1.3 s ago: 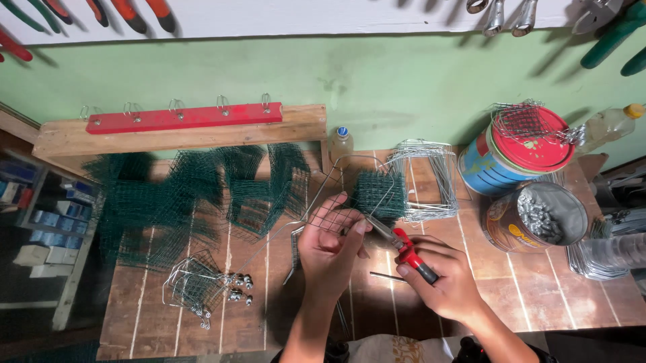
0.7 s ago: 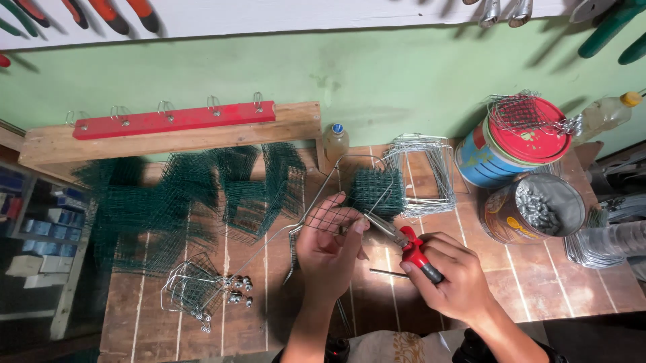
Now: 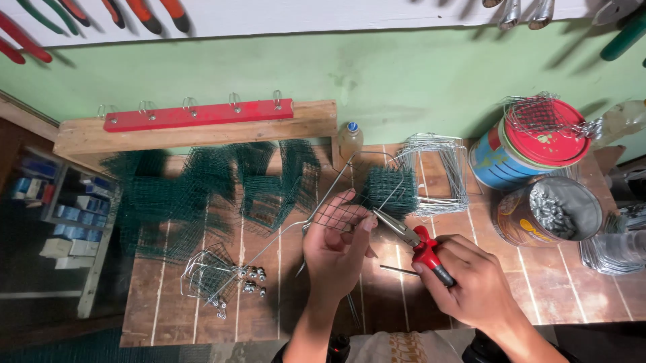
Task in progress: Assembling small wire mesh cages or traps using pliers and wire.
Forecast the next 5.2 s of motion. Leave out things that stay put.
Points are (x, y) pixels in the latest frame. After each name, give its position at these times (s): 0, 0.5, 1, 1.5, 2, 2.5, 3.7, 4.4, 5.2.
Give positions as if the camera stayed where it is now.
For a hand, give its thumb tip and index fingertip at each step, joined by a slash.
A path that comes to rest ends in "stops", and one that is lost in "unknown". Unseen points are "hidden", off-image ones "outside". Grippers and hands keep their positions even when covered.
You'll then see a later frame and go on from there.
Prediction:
red-handled needle-nose pliers: (421, 246) (413, 252) (411, 258) (409, 259) (415, 262) (423, 257) (425, 265) (430, 266) (450, 285)
bent wire frame with mesh panel: (345, 205) (345, 206) (340, 211) (348, 215) (347, 217) (358, 226) (350, 236) (354, 234) (402, 274)
left hand: (369, 222)/(350, 193) (360, 227)/(344, 196) (359, 233)/(346, 204) (360, 234)/(357, 215) (360, 239)/(344, 207) (371, 259)/(365, 220) (372, 261)/(353, 230) (375, 254)/(360, 229) (397, 316)/(395, 240)
right hand: (419, 267)/(425, 258) (415, 273)/(416, 269) (412, 282)/(414, 279) (413, 280)/(415, 281) (414, 287)/(421, 284) (420, 274)/(436, 267) (421, 283)/(438, 279) (431, 289)/(435, 285) (445, 309)/(463, 269)

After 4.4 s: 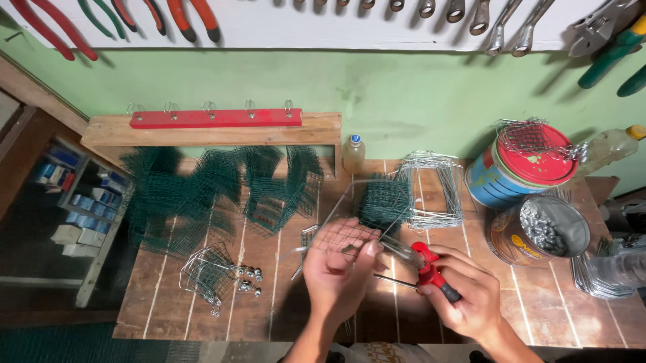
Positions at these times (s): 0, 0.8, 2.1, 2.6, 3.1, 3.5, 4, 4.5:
red-handled needle-nose pliers: (424, 264) (441, 279) (423, 271) (411, 267) (399, 263) (402, 267) (413, 274) (427, 269)
bent wire frame with mesh panel: (353, 226) (395, 260) (358, 241) (342, 232) (331, 234) (326, 228) (347, 233) (365, 233)
left hand: (372, 245)/(359, 222) (388, 295)/(390, 232) (367, 267)/(349, 221) (356, 262)/(331, 226) (353, 259)/(325, 233) (292, 236)/(328, 233) (302, 230)/(332, 240) (318, 237)/(345, 222)
right hand: (424, 286)/(428, 283) (436, 303)/(454, 265) (412, 295)/(437, 273) (406, 290)/(425, 281) (398, 287)/(406, 277) (402, 286)/(412, 283) (413, 294)/(419, 291) (430, 287)/(428, 283)

